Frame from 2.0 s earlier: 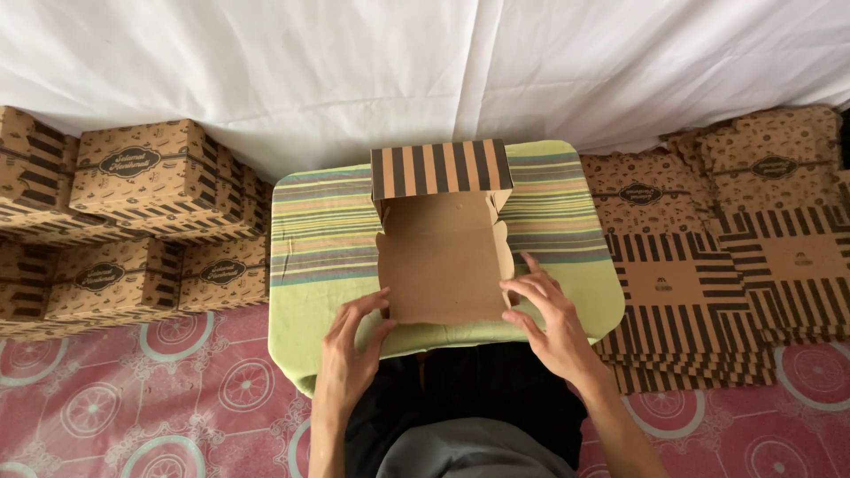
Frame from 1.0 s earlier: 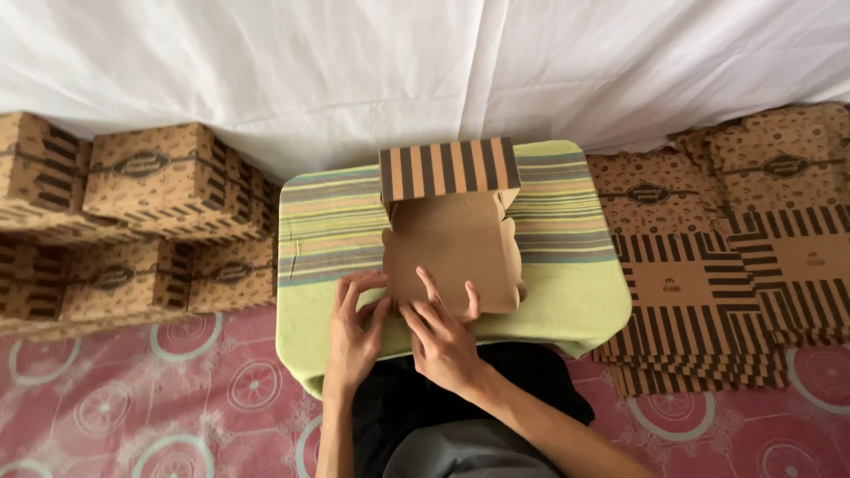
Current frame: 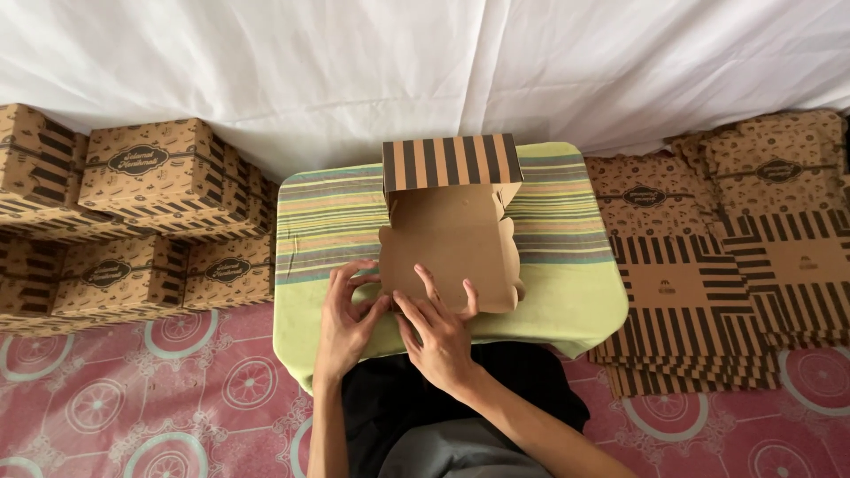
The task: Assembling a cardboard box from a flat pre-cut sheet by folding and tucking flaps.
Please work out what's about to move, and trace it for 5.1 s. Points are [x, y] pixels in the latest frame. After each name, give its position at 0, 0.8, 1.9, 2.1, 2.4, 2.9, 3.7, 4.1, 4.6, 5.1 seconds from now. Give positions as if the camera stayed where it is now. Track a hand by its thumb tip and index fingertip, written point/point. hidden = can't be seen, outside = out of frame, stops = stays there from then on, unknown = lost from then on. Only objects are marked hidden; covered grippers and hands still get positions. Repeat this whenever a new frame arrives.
left hand: [388, 295]/[378, 270] [390, 299]/[378, 266] [394, 298]/[397, 293] [391, 297]/[395, 293] [389, 299]/[398, 293] [396, 325]/[399, 310] [404, 310]/[394, 304] [495, 301]/[486, 291] [506, 290]/[498, 280] [510, 292]/[503, 274]
right hand: [401, 309]/[394, 298] [397, 312]/[391, 294] [401, 298]/[401, 302] [400, 299]/[405, 304] [399, 302]/[408, 308] [402, 296]/[398, 301] [500, 304]/[497, 281] [503, 295]/[500, 274] [516, 283]/[507, 272] [513, 287]/[510, 279]

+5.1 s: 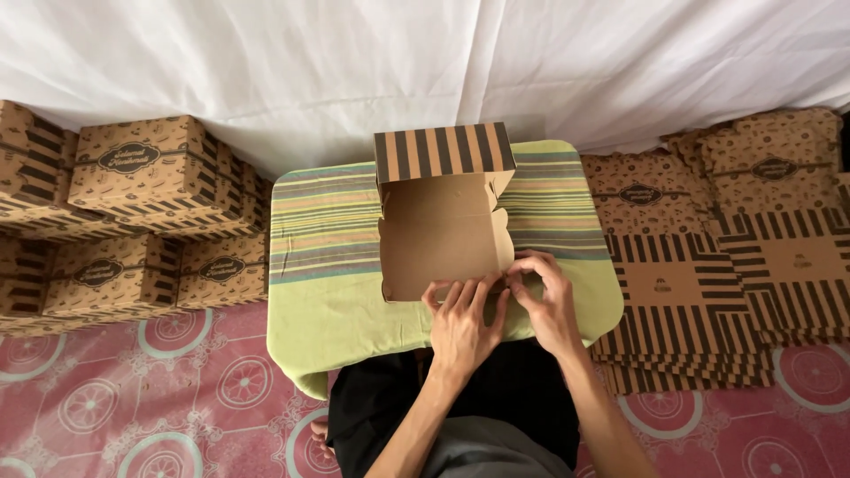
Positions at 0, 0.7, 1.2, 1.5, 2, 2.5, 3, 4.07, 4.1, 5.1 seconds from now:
left hand: [508, 290]/[501, 273] [508, 293]/[506, 284] [506, 291]/[507, 283] [507, 291]/[507, 283] [506, 293]/[507, 287] [501, 277]/[490, 280] [504, 280]/[496, 284] [494, 282]/[483, 292] [494, 281]/[483, 292] [404, 307]/[376, 246]

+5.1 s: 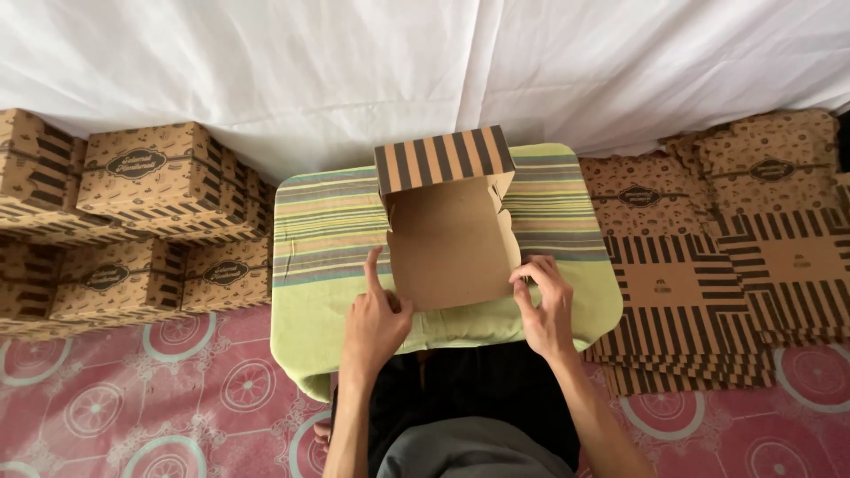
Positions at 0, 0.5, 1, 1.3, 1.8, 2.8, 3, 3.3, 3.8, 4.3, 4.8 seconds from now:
brown cardboard box with black stripes and printed lid: [448, 220] [466, 199] [492, 190] [463, 174] [459, 222] [456, 210] [458, 215] [457, 211] [458, 200] [459, 215] [460, 224]
left hand: [404, 308]/[377, 248] [481, 303]/[483, 294] [369, 266]/[369, 249] [372, 263]/[352, 240] [410, 283]/[376, 236] [408, 284]/[384, 242] [407, 283]/[383, 241] [407, 282]/[384, 241] [499, 273]/[498, 248] [544, 250]/[535, 218] [444, 285]/[433, 264]
right hand: [516, 283]/[513, 287] [525, 285]/[522, 252] [563, 246]/[596, 214] [572, 171]/[566, 143] [526, 191]/[509, 157] [524, 147]/[510, 123] [524, 173]/[511, 144] [518, 175]/[509, 126] [533, 175]/[512, 93] [530, 186]/[519, 138] [533, 236]/[516, 199]

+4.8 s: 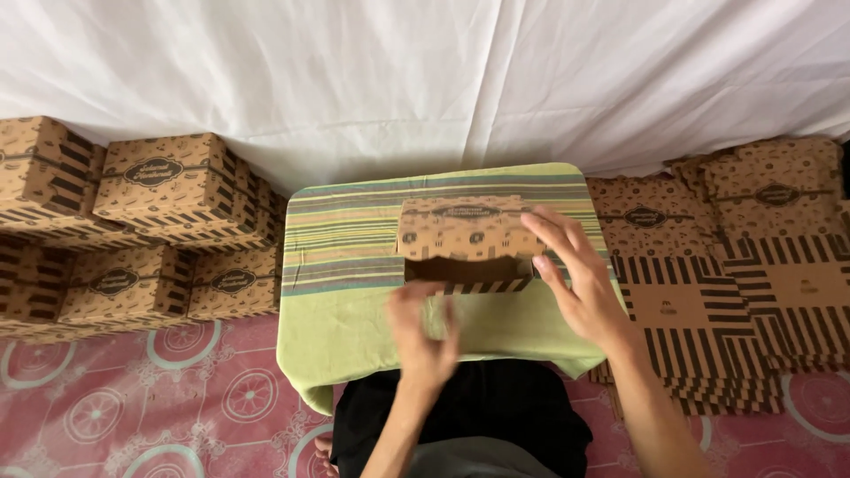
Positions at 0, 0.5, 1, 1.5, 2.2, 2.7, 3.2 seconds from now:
left hand: [450, 301]/[440, 281] [411, 301]/[408, 276] [411, 300]/[407, 282] [411, 298]/[409, 280] [449, 299]/[440, 283] [506, 234]/[499, 195] [428, 214]/[428, 208]
right hand: [539, 256]/[522, 219] [527, 292]/[529, 258] [526, 289]/[525, 262] [525, 289]/[519, 260] [509, 234]/[506, 187] [515, 223]/[509, 184] [508, 246]/[497, 202]

